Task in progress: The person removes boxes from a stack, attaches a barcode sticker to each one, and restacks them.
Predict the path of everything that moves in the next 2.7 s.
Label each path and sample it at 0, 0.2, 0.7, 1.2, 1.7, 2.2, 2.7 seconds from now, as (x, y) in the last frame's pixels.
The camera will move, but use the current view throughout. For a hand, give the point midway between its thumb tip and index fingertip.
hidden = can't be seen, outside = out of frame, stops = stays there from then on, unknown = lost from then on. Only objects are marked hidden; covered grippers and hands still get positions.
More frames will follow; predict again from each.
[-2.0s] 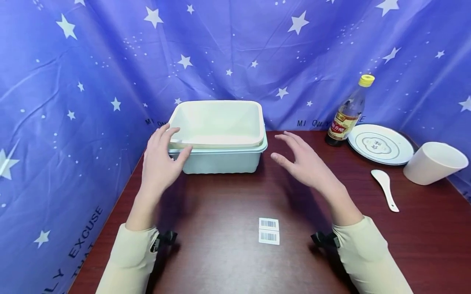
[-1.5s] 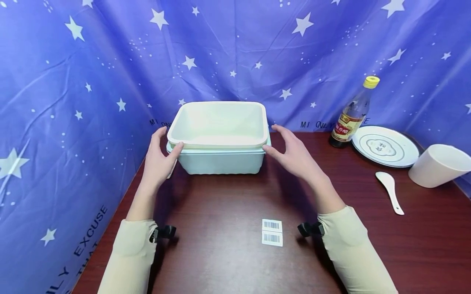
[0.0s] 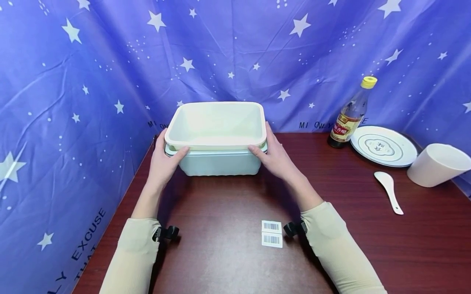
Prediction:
white plastic box: (216, 127) (216, 127) (217, 121) (218, 117) (219, 113) (222, 101) (250, 93)
left hand: (180, 137) (179, 135) (178, 129) (178, 124) (176, 117) (174, 103) (199, 91)
right hand: (260, 131) (261, 130) (264, 123) (266, 116) (269, 108) (280, 93) (313, 84)

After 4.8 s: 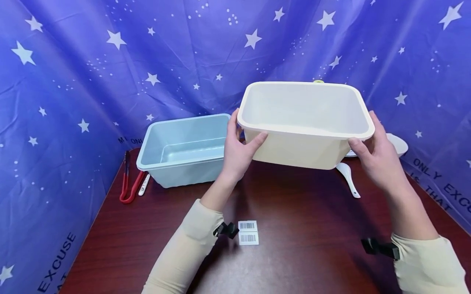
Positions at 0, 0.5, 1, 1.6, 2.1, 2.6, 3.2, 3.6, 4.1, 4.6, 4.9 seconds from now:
white plastic box: (303, 123) (305, 138) (304, 151) (302, 157) (297, 156) stops
white barcode sticker: (249, 238) (249, 238) (249, 238) (249, 238) (249, 238) (249, 238) (249, 238) (249, 238) (249, 238) (249, 238) (240, 234)
left hand: (257, 119) (261, 134) (263, 147) (263, 154) (258, 156) (249, 171) (233, 191) (231, 202) (235, 216) (238, 221) (238, 223)
right hand: (362, 123) (359, 139) (355, 153) (350, 161) (346, 162) (382, 156) (289, 188) (256, 207) (259, 218) (257, 220) (254, 223)

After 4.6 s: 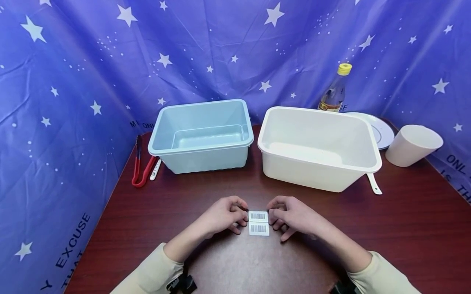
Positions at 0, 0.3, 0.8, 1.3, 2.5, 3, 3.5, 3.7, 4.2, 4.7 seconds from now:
white barcode sticker: (258, 216) (255, 213) (252, 199) (250, 201) (254, 202) (256, 199) (259, 195) (261, 193) (266, 187) (263, 192)
white barcode sticker: (259, 229) (252, 226) (254, 211) (253, 210) (257, 214) (256, 213) (256, 212) (255, 211) (251, 212) (249, 214)
light blue sticker backing sheet: (258, 223) (253, 220) (253, 205) (250, 206) (253, 208) (254, 206) (254, 203) (253, 203) (250, 204) (248, 206)
left hand: (250, 214) (251, 216) (251, 204) (253, 202) (255, 204) (252, 202) (252, 203) (251, 203) (248, 204) (244, 205)
right hand: (271, 214) (268, 217) (261, 206) (253, 205) (258, 202) (263, 197) (268, 192) (270, 189) (275, 182) (272, 187)

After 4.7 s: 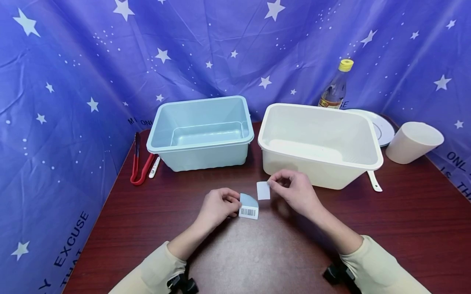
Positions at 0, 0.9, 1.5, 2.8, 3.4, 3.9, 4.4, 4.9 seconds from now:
white barcode sticker: (263, 190) (255, 213) (260, 214) (303, 185) (307, 178) (305, 175) stops
left hand: (244, 203) (256, 204) (257, 207) (298, 183) (302, 180) stops
right hand: (272, 184) (262, 205) (260, 207) (319, 189) (322, 183) stops

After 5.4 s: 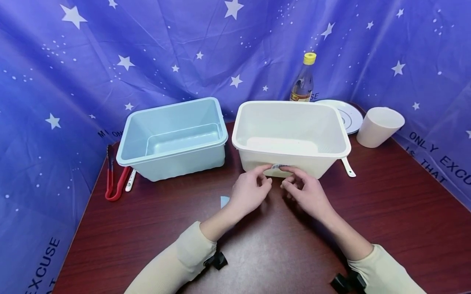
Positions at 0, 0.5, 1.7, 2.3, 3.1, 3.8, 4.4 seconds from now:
white barcode sticker: (235, 216) (235, 216) (235, 216) (227, 216) (226, 203) (228, 200) (229, 200)
light blue sticker backing sheet: (224, 201) (224, 201) (224, 201) (212, 206) (214, 195) (219, 191) (221, 190)
left hand: (276, 173) (272, 172) (219, 196) (219, 205) (221, 194) (227, 195) (226, 194)
right hand: (285, 177) (284, 177) (242, 200) (237, 203) (233, 204) stops

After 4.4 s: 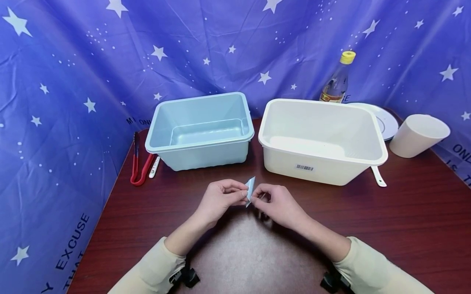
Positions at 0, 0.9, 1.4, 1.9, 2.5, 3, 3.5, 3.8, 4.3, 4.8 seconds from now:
white barcode sticker: (250, 197) (250, 192) (248, 189) (248, 189) (249, 187) (250, 187) (249, 188) (247, 184) (237, 178) (221, 169)
light blue sticker backing sheet: (250, 189) (238, 186) (237, 193) (239, 199) stops
left hand: (250, 192) (233, 183) (235, 190) (235, 192) (244, 186) (255, 199) (244, 187) (242, 184) (233, 177) (217, 169)
right hand: (256, 202) (260, 199) (262, 197) (261, 197) (261, 196) (256, 196) (260, 186) (259, 188) (249, 180) (233, 171)

